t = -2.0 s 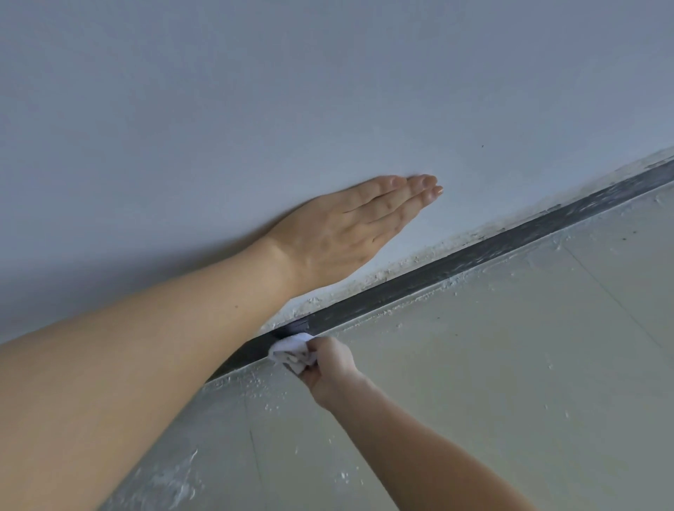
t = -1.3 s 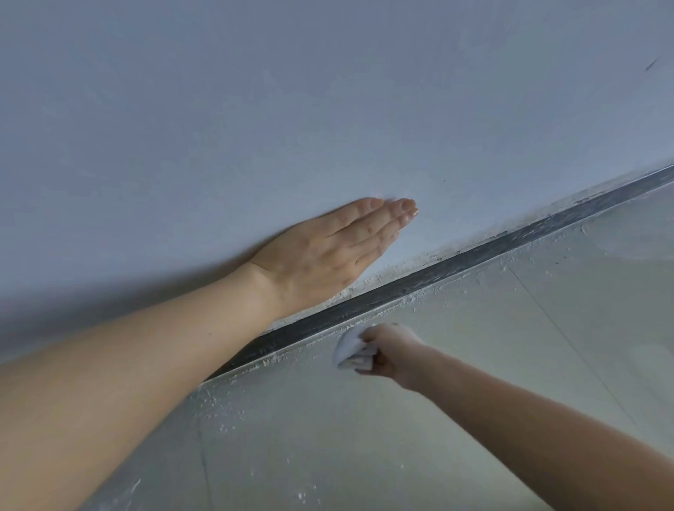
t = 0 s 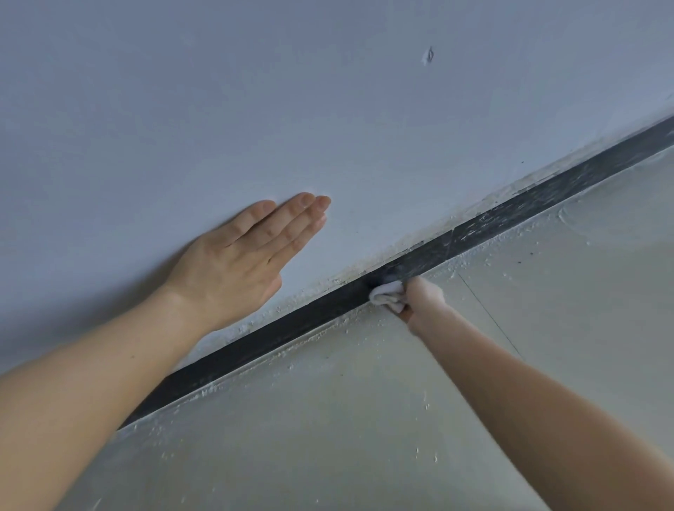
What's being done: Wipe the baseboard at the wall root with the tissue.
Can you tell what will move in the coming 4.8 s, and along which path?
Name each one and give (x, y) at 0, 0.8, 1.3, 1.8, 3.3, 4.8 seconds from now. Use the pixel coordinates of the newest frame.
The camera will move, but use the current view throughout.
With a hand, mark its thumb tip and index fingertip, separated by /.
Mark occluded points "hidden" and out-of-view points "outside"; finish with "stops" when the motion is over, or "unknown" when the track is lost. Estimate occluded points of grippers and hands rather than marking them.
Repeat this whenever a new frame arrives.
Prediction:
folded white tissue: (388, 296) (398, 277) (331, 322) (484, 252) (399, 277) hidden
left hand: (274, 248)/(320, 205) (275, 248)/(319, 203) (275, 248)/(322, 203) (363, 207)/(414, 160) (372, 209)/(425, 156) (532, 137)/(567, 115)
right hand: (398, 296)/(387, 288) (407, 286)/(391, 275) (345, 328)/(333, 320) (501, 246)/(504, 241) (405, 274)/(394, 273) unknown

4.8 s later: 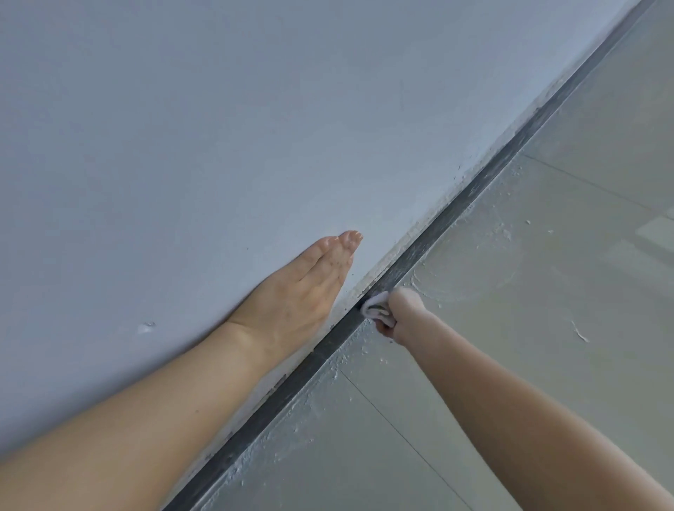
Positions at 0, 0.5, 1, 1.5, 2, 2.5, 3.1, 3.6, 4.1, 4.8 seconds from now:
folded white tissue: hidden (380, 337) (408, 318) (391, 327) (375, 318) (436, 260) (451, 231) (343, 353) (471, 208) (489, 198)
left hand: (327, 302)/(359, 258) (326, 290)/(350, 259) (379, 259)/(398, 213) (368, 256)/(397, 212) (340, 265)/(377, 216) (334, 268)/(373, 216) (347, 264)/(385, 212) (367, 250)/(378, 209) (359, 260)/(384, 202) (393, 229)/(413, 177)

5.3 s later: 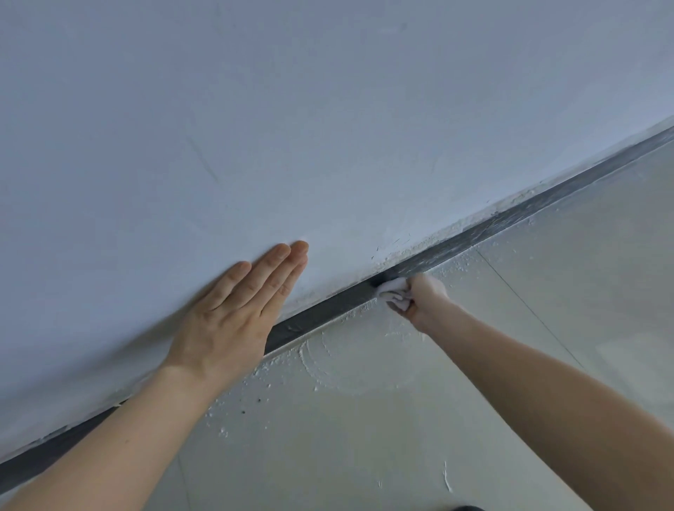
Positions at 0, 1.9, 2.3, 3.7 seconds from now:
folded white tissue: (394, 293) (394, 295) (479, 247) (479, 238)
left hand: (258, 299)/(297, 252) (398, 213)/(448, 170) (399, 214)/(439, 171) (416, 206)/(463, 165)
right hand: (403, 295)/(388, 285) (403, 288)/(393, 286) (489, 246)/(482, 241) (479, 238)/(478, 227)

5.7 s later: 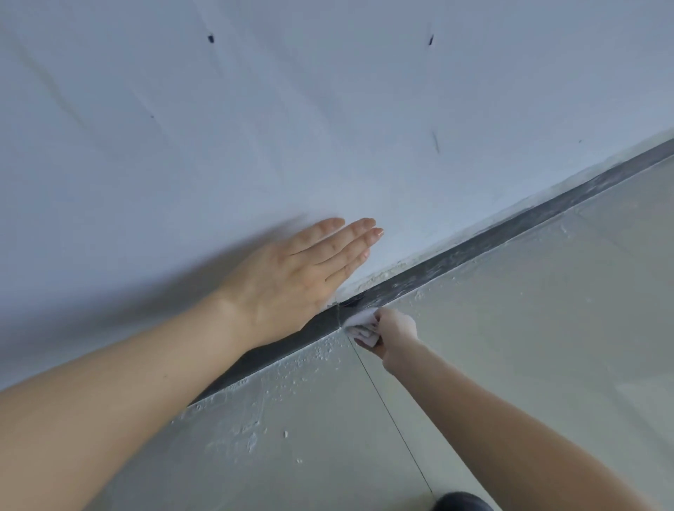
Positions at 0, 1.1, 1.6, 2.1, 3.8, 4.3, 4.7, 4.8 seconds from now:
folded white tissue: (362, 327) hidden (339, 331) (410, 299) (350, 322) (443, 276) (444, 309) (447, 309)
left hand: (333, 272)/(365, 233) (330, 259)/(371, 223) (323, 263)/(369, 223) (327, 264)/(368, 222) (340, 258)/(366, 221) (338, 254)/(361, 219) (382, 274)/(408, 238) (413, 255)/(433, 220)

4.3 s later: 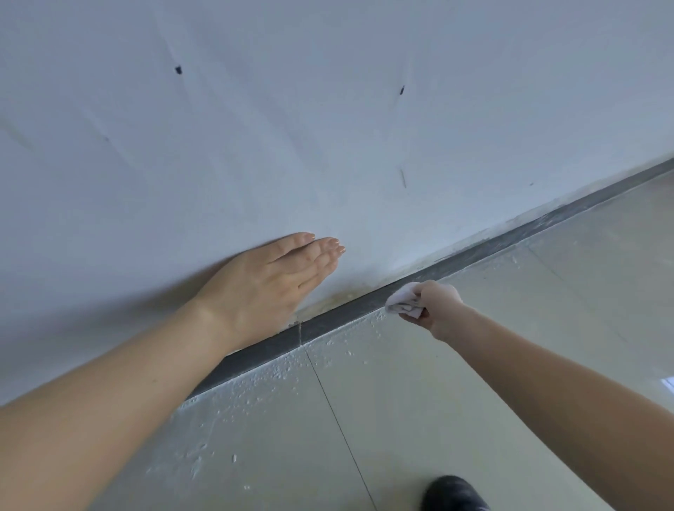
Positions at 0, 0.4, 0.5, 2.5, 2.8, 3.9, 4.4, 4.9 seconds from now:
folded white tissue: (404, 300) (404, 332) (407, 332) (440, 291) (408, 291) hidden (448, 281) (476, 278)
left hand: (302, 278)/(329, 243) (346, 300)/(373, 265) (376, 284)/(398, 250) (446, 217)/(479, 184) (447, 215)/(481, 184) (484, 214)/(516, 187) (482, 218)/(519, 187) (480, 223)/(512, 188)
right hand: (410, 292)/(408, 284) (410, 324)/(404, 324) (415, 324)/(406, 323) (445, 292)/(441, 289) (414, 298)/(407, 284) unknown

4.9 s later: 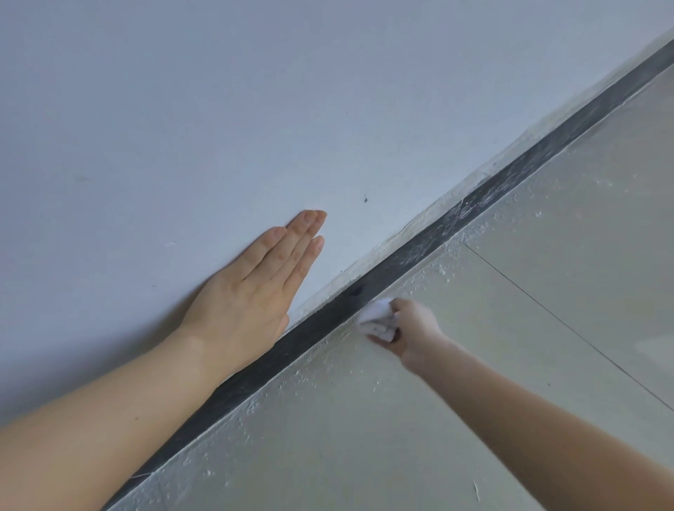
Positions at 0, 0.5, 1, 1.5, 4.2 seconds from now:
folded white tissue: (377, 319) (317, 351) (355, 318) (463, 230) (507, 231)
left hand: (286, 293)/(315, 228) (282, 288)/(314, 226) (288, 289)/(313, 228) (293, 288)/(311, 231) (456, 146)/(502, 79)
right hand: (383, 311)/(373, 309) (326, 351)/(306, 352) (358, 311)/(354, 303) (465, 236)/(459, 234) (507, 210)/(521, 203)

